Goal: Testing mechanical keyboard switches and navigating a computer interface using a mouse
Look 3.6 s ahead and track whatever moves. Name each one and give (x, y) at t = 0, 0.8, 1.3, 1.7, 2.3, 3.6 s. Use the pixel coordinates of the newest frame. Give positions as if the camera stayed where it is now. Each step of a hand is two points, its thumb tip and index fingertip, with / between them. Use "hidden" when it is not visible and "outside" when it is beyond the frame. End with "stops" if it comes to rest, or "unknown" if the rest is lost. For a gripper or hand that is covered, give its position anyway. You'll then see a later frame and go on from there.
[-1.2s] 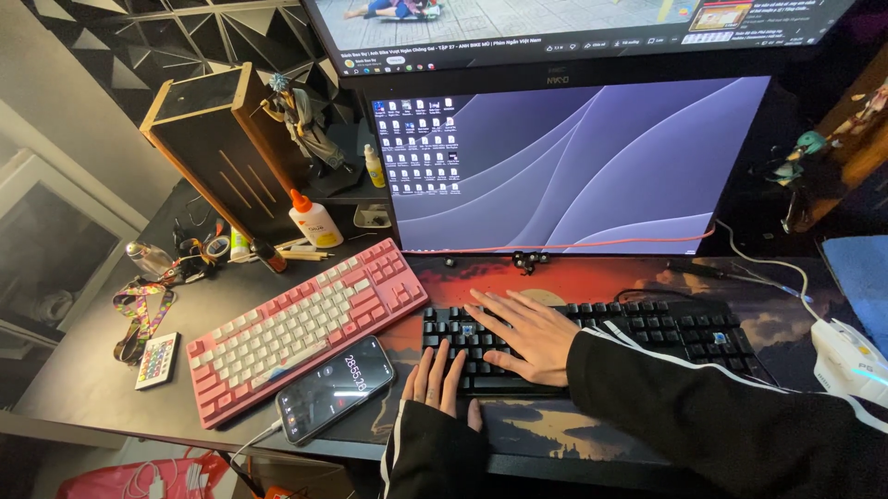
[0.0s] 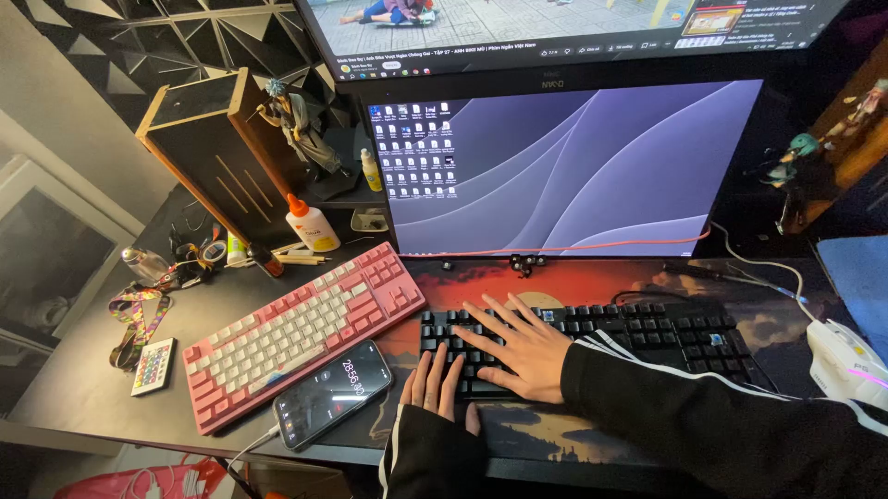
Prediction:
right hand: (478, 373)/(453, 328) (477, 375)/(452, 327) (473, 365)/(460, 308) (479, 343)/(469, 306) (489, 327)/(478, 306) (461, 415)/(442, 394)

